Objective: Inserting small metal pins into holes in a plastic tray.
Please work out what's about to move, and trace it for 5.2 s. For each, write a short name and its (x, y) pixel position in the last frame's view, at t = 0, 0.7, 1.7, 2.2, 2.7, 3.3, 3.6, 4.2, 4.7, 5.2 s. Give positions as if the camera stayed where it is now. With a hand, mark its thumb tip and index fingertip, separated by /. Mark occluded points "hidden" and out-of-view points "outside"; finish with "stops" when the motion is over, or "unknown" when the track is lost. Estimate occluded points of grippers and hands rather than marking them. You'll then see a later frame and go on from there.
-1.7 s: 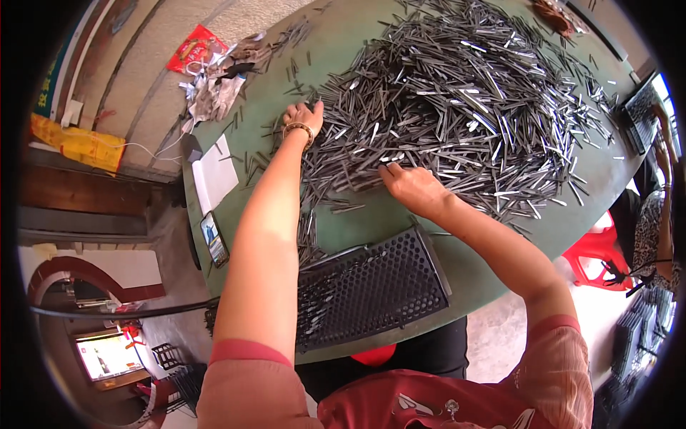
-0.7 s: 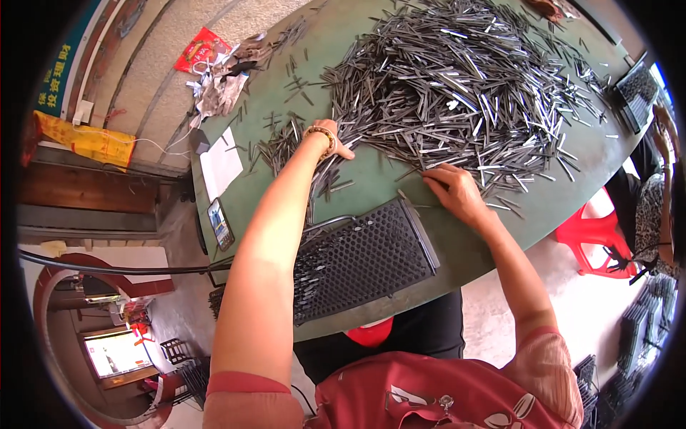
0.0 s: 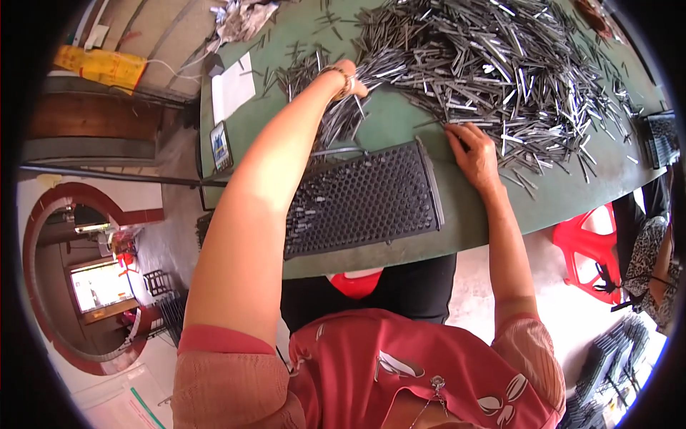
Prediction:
bundle of metal pins: hidden (360, 32) (397, 56) (363, 30) (386, 41) (400, 95) (385, 99) (361, 145) (367, 255) (366, 258)
left hand: (361, 94)/(346, 83) (376, 40)/(359, 34) (415, 59)/(421, 58) (393, 27)/(384, 16) (407, 41)/(399, 36) (419, 109)/(420, 98) (402, 111)/(405, 99) (387, 125)/(385, 109) (396, 235)/(399, 218) (376, 267)/(387, 250)
right hand: (453, 135)/(451, 127) (456, 137)/(455, 129) outside/(377, 9) (431, 39)/(395, 37) (422, 40)/(401, 46) (390, 48)/(384, 55) (404, 10)/(396, 14) (351, 132)/(340, 119) (356, 228)/(345, 221) (374, 156)/(369, 144)

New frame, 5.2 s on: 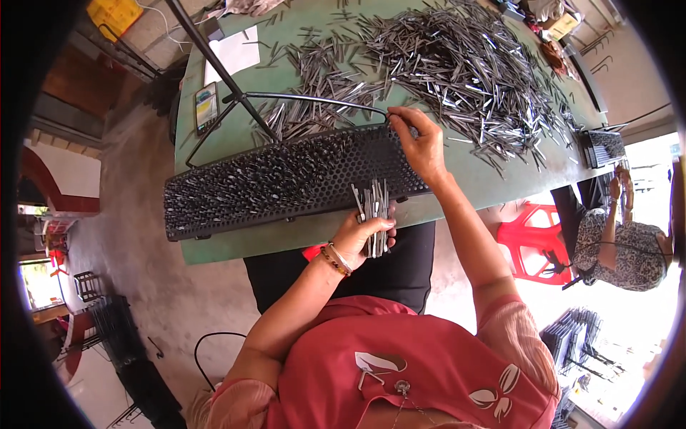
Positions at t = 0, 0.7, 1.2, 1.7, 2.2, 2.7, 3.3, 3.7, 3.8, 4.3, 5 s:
bundle of metal pins: (374, 217) (367, 222) stops
left hand: (389, 222)/(393, 210) (380, 229)/(388, 214) (380, 235)/(387, 210) stops
right hand: (397, 119)/(393, 110) (394, 127)/(390, 118) (377, 172)/(378, 169) (386, 124)/(386, 115) (377, 133)/(373, 122) (378, 139)/(375, 126) (384, 144)/(387, 142) (366, 127)/(370, 120) (365, 128)/(368, 120) (362, 139)/(367, 130) (378, 127)/(380, 118)

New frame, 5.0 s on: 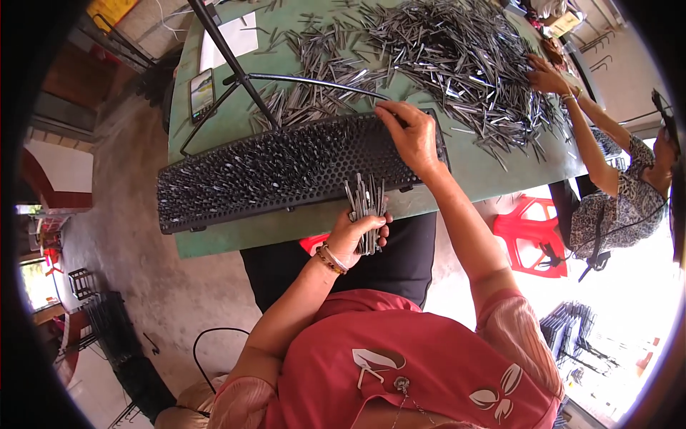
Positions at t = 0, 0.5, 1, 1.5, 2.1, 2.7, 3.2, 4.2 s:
right hand: (382, 114)/(383, 105) (376, 149)/(380, 144) (390, 113)/(392, 108) (373, 150)/(377, 144) (370, 114)/(371, 108) (358, 133)/(360, 126) (378, 139)/(381, 139) (377, 116)/(376, 107)

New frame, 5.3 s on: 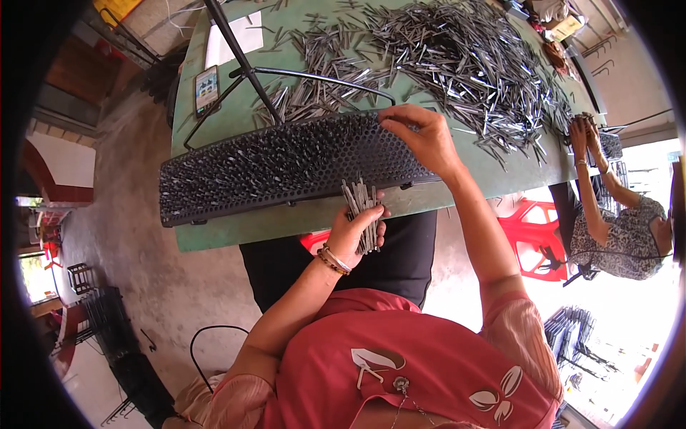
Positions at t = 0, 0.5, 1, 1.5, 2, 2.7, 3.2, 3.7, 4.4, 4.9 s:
single metal pin: hidden hidden (373, 168) (378, 196) (383, 198) hidden hidden hidden hidden hidden
right hand: (387, 129)/(382, 117) (376, 121)/(371, 111) (377, 152)/(370, 141) (377, 186)/(371, 174) (385, 185)/(377, 177) (381, 126)/(376, 120) (380, 130)/(375, 124) (375, 129)/(366, 116) (366, 172)/(365, 171) (373, 125)/(372, 117)

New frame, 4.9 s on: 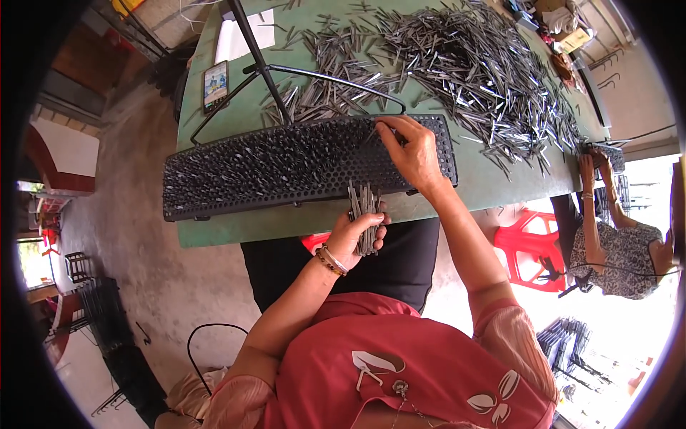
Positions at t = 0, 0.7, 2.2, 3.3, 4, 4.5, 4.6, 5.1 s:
right hand: (383, 130)/(383, 122) (379, 177)/(380, 175) (382, 146)/(383, 138) (391, 163)/(393, 158) (402, 136)/(398, 132) (382, 137)/(386, 131) stops

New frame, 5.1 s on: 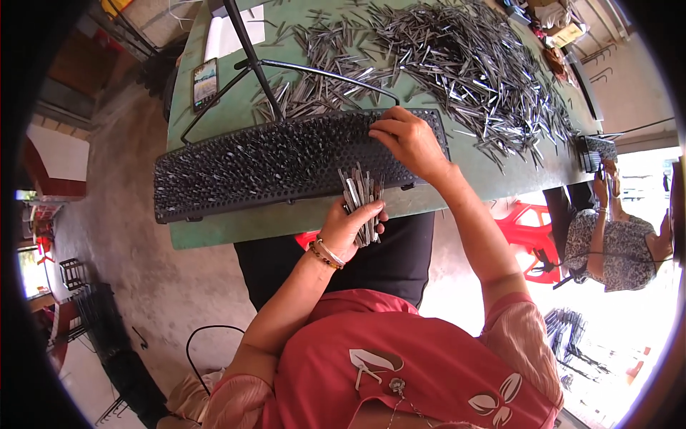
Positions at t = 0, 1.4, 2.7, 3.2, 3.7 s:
right hand: (378, 134)/(378, 126) (363, 129)/(362, 119) (367, 127)/(367, 119) (356, 142)/(357, 131) (378, 167)/(379, 169)

